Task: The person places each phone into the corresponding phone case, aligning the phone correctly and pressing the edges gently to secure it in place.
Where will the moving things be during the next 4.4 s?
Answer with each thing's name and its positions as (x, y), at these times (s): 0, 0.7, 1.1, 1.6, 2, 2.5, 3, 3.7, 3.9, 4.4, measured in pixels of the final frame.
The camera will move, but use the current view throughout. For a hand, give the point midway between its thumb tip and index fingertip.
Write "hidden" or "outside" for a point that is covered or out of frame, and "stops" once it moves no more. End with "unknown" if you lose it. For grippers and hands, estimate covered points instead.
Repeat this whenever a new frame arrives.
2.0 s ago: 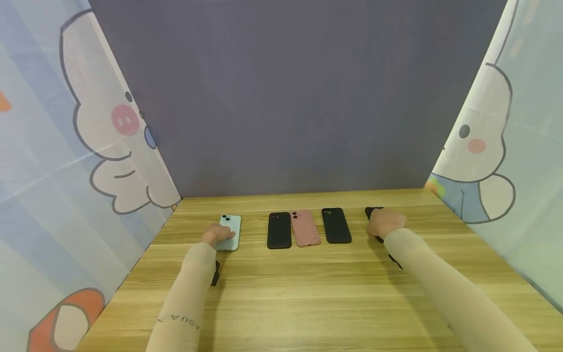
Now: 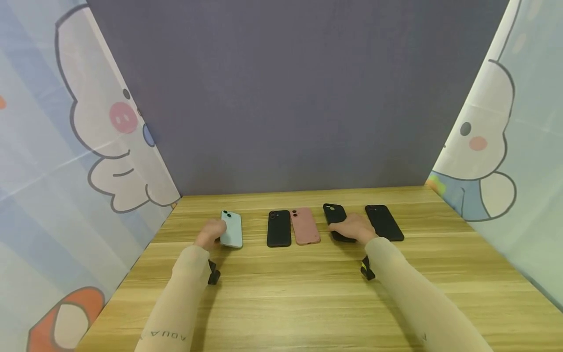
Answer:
light blue phone: (231, 229) (251, 223) (263, 219) (277, 215) (288, 213) (291, 210) (290, 209) (292, 209) (294, 209) (300, 208)
black phone case: (339, 222) (332, 221) (325, 217) (314, 214) (307, 212) (304, 208) stops
left hand: (217, 232) (238, 223) (250, 220) (267, 216) (280, 214) (287, 212) (289, 211) (293, 212) stops
right hand: (338, 234) (334, 231) (326, 230) (314, 229) (305, 227) (301, 219) (297, 219) (307, 215) stops

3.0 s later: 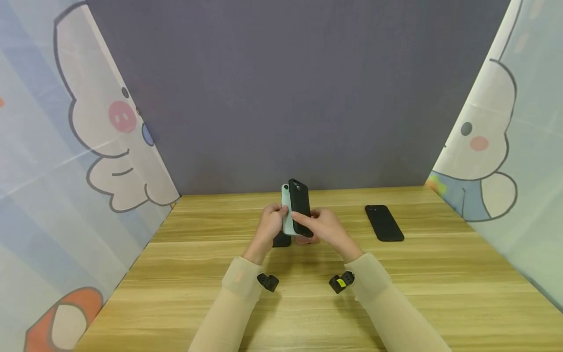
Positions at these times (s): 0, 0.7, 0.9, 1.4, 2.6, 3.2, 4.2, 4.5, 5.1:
black phone case: (301, 207) (302, 208) (303, 207) (303, 208) (299, 208) (297, 205) (290, 204) stops
left hand: (289, 211) (293, 212) (294, 210) (292, 208) (292, 207) (287, 203) (275, 197) stops
right hand: (297, 219) (307, 215) (308, 215) (308, 216) (303, 219) (304, 222) (310, 221) stops

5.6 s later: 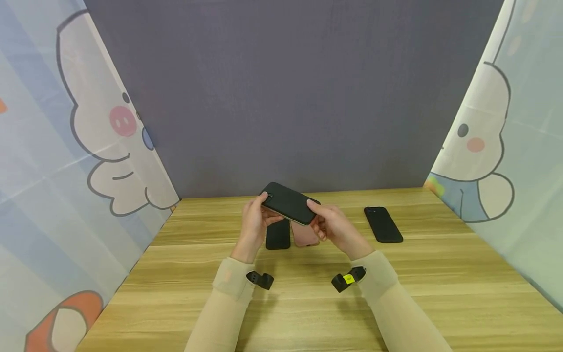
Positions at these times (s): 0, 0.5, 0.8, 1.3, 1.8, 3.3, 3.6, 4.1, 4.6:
left hand: (269, 197) (270, 197) (269, 199) (268, 203) (270, 202) (272, 206) stops
right hand: (310, 217) (312, 219) (313, 218) (314, 216) (313, 212) (319, 209) stops

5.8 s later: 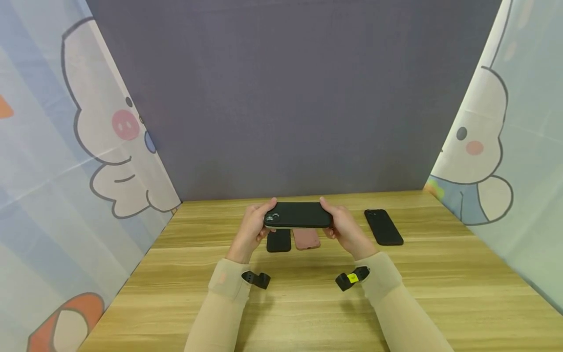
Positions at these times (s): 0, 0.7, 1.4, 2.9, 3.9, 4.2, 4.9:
black phone case: (298, 215) (293, 210) (298, 204) (299, 201) (301, 205) (302, 206) (298, 211)
right hand: (319, 211) (317, 217) (323, 212) (325, 209) (325, 203) (327, 201) (323, 208)

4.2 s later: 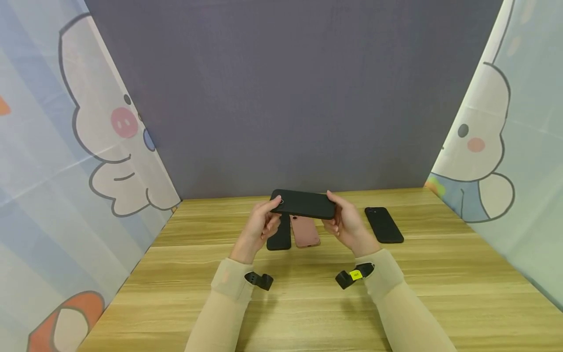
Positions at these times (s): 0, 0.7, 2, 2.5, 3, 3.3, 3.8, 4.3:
black phone case: (303, 204) (298, 209) (290, 203) (296, 204) (301, 212) (302, 209) (307, 205) (317, 211)
left hand: (276, 211) (273, 207) (278, 207) (287, 211) (291, 216) (293, 213) (299, 220) (316, 223)
right hand: (327, 199) (323, 206) (315, 212) (316, 209) (308, 212) (311, 211) (315, 210) (324, 219)

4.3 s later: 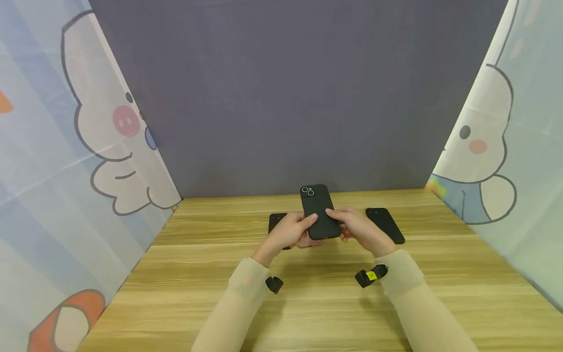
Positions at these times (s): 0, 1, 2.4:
black phone case: (319, 211) (347, 219) hidden
left hand: (317, 224) (342, 232) unknown
right hand: (326, 220) (358, 228) unknown

